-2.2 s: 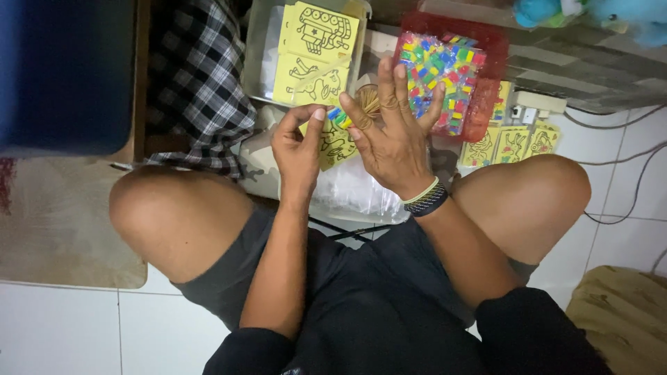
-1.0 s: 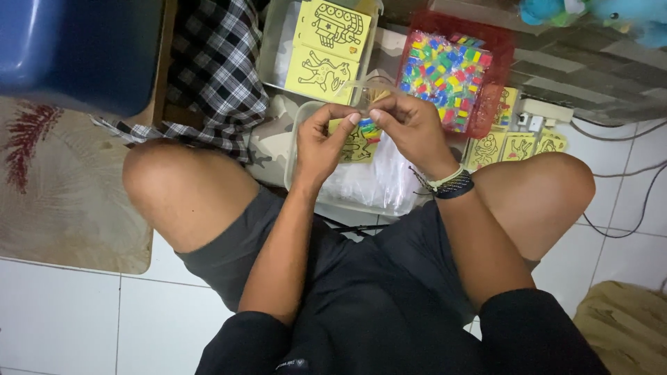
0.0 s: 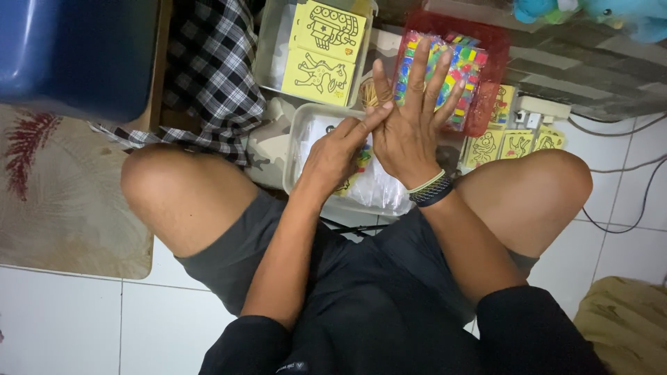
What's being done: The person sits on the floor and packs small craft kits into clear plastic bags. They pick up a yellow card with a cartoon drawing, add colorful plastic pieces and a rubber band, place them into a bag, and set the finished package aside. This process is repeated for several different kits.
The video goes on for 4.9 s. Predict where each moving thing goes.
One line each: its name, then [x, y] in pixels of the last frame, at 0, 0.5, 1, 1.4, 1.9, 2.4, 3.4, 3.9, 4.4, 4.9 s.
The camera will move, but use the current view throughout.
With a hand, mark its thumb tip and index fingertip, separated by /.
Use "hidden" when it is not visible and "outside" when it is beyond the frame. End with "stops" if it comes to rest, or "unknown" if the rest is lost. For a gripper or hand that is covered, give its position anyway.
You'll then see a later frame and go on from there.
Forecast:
clear bag kit with yellow deer card and colorful pieces: [356, 161] [352, 175] [351, 183] [353, 181] [353, 181] [354, 179] [369, 126] [368, 130] [363, 129] [361, 136]
left hand: [357, 159]/[386, 110] [369, 152]/[390, 113] [366, 154]/[389, 113] [364, 142]/[376, 98] [359, 135]/[347, 92] [358, 134]/[351, 88] [361, 125]/[355, 91] [356, 120]/[354, 97] [356, 122]/[353, 103] [355, 119]/[354, 95]
right hand: [372, 102]/[376, 59] [353, 117]/[353, 78] [349, 121]/[346, 83] [356, 116]/[354, 74] [352, 123]/[358, 79] [357, 119]/[347, 77] [381, 102]/[384, 93] [393, 84]/[390, 103] [379, 136]/[377, 125] [380, 124]/[381, 121]

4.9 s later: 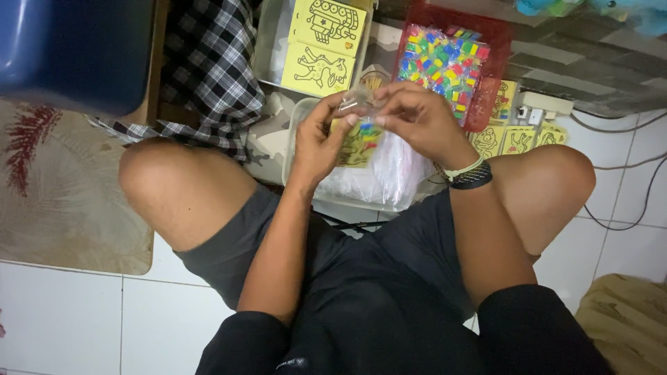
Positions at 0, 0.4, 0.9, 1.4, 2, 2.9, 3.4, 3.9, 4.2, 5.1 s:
clear bag kit with yellow deer card and colorful pieces: [361, 135] [365, 117] [362, 123] [350, 92] [347, 97] [331, 95] [352, 83] [367, 156] [370, 136] [356, 125]
left hand: [355, 118]/[354, 94] [351, 122]/[351, 103] [346, 117]/[336, 94] [332, 110]/[332, 94] [338, 118]/[329, 97] [325, 103]/[311, 96] [333, 113]/[288, 77] [351, 125]/[347, 96] [346, 119]/[344, 113] [350, 114]/[349, 90]
right hand: [379, 123]/[381, 120] [397, 116]/[394, 98] [394, 125]/[400, 136] [383, 141]/[371, 111] [368, 139]/[362, 111] [376, 108]/[377, 102] [394, 101]/[401, 98] [385, 130]/[386, 124] [387, 108]/[409, 44] [379, 108]/[383, 69]

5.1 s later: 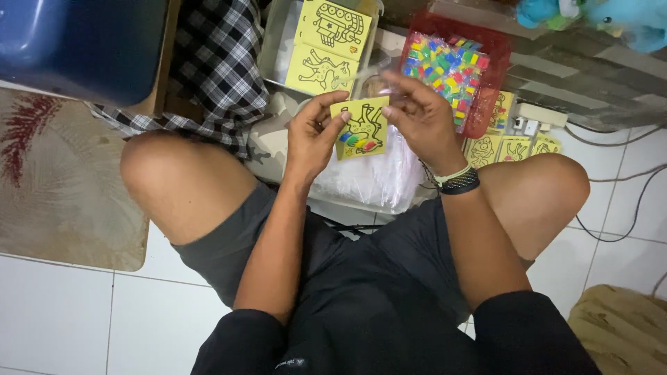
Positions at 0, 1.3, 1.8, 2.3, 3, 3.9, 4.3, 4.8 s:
clear bag kit with yellow deer card and colorful pieces: [361, 126] [396, 99] [617, 152] [545, 227] [550, 203] hidden hidden hidden
clear plastic bag: hidden hidden hidden hidden hidden [361, 137] [373, 128] [367, 122]
left hand: [355, 116]/[355, 92] [341, 123]/[341, 116] [337, 174]/[342, 145] [357, 179]/[364, 149] [365, 164]/[367, 161] [351, 141]/[344, 135] [375, 138]/[352, 95] [358, 134]/[349, 102]
right hand: [383, 110]/[389, 72] [419, 89]/[426, 81] [645, 166]/[666, 159] [561, 234]/[565, 232] [531, 214]/[547, 213] [367, 135]/[375, 119] [409, 104]/[416, 100] [385, 120]/[399, 95]

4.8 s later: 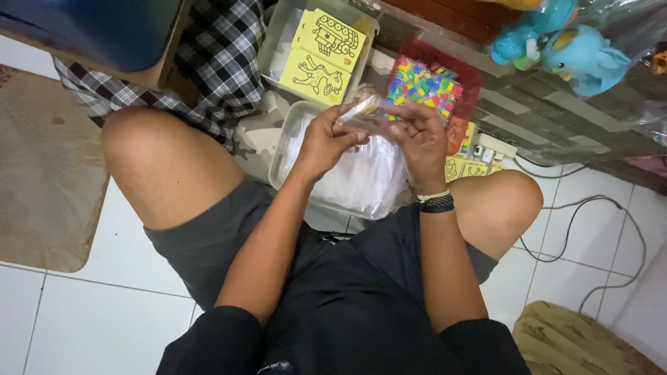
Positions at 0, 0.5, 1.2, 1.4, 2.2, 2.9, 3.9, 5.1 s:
clear plastic bag: [373, 127] [367, 139] [381, 165] [379, 162] [378, 144] [392, 145] [372, 137] [368, 123]
yellow card with tank drawing: [332, 39] [332, 39] [332, 39] [325, 35] [438, 68] [413, 68] [380, 109] [360, 131]
left hand: [362, 137]/[356, 106] [366, 145]/[367, 121] [362, 163]/[364, 160] [356, 161]/[361, 157] [365, 133]/[367, 123] [372, 135]/[369, 124] [367, 131]/[370, 117] [379, 112]/[386, 96]
right hand: [392, 126]/[407, 106] [373, 138]/[382, 125] [331, 72]/[328, 37] [332, 72]/[333, 42] [469, 69]/[462, 64] [433, 86]/[461, 44] [409, 98]/[410, 81] [394, 112]/[393, 102]

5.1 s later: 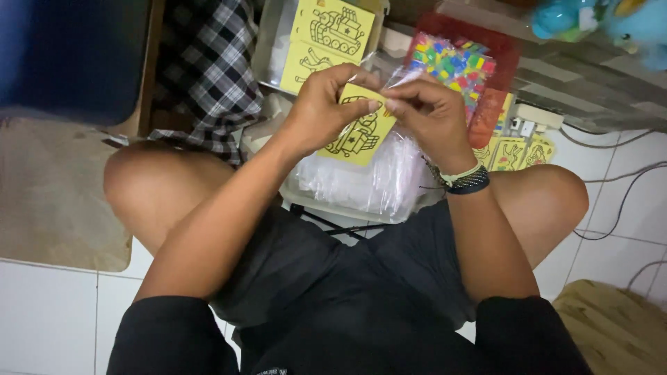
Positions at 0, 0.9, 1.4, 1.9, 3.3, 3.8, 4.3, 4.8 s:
clear plastic bag: [361, 120] [340, 75] [346, 72] [373, 99] [378, 104] [379, 89] [376, 102] [378, 101]
yellow card with tank drawing: [356, 127] [338, 79] [345, 75] [370, 103] [374, 108] [376, 91] [375, 106] [377, 105]
small pack of colorful pieces: hidden [423, 73] [449, 71] [432, 47] [381, 111] [380, 96] [379, 119] [372, 127]
left hand: [371, 107]/[377, 91] [322, 90]/[316, 82] [327, 90]/[320, 80] [347, 114]/[347, 102] [354, 120]/[361, 101] [357, 104]/[361, 87] [368, 90]/[372, 88] [354, 99]/[370, 74]
right hand: [388, 106]/[386, 95] [405, 102]/[418, 78] [460, 63]/[459, 62] [460, 67]/[477, 58] [415, 87]/[420, 62] [418, 82]/[422, 63] [403, 90]/[399, 92] [423, 70]/[407, 77]

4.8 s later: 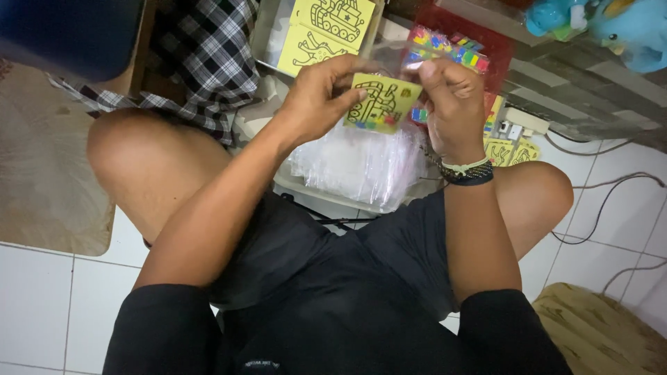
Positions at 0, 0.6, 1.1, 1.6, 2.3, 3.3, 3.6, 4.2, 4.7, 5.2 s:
clear plastic bag: [382, 98] [337, 59] [335, 61] [339, 63] [371, 97] [372, 94] [373, 89] [367, 96] [366, 101] [360, 85]
yellow card with tank drawing: [381, 102] [336, 63] [334, 63] [338, 65] [368, 101] [371, 97] [372, 92] [366, 101] [364, 106] [359, 89]
small pack of colorful pieces: [375, 123] [338, 82] [334, 85] [335, 86] [356, 120] [364, 115] [369, 110] [363, 116] [352, 126] [350, 108]
thin wooden stick: hidden hidden hidden [375, 93] [442, 54] hidden hidden hidden hidden hidden
left hand: [358, 96]/[375, 71] [316, 56]/[318, 35] [315, 56]/[317, 34] [319, 56]/[321, 38] [350, 93]/[354, 83] [355, 90]/[363, 78] [355, 86]/[365, 77] [353, 71]/[361, 64] [358, 90]/[371, 69] [350, 76]/[356, 53]
right hand: [428, 68]/[411, 75] [369, 107]/[367, 102] [373, 113]/[365, 106] [384, 91]/[376, 83] [471, 53]/[496, 40] [459, 55]/[498, 7] [404, 83]/[399, 81] [403, 76]/[398, 95] [410, 71]/[393, 91] [389, 87]/[390, 63]

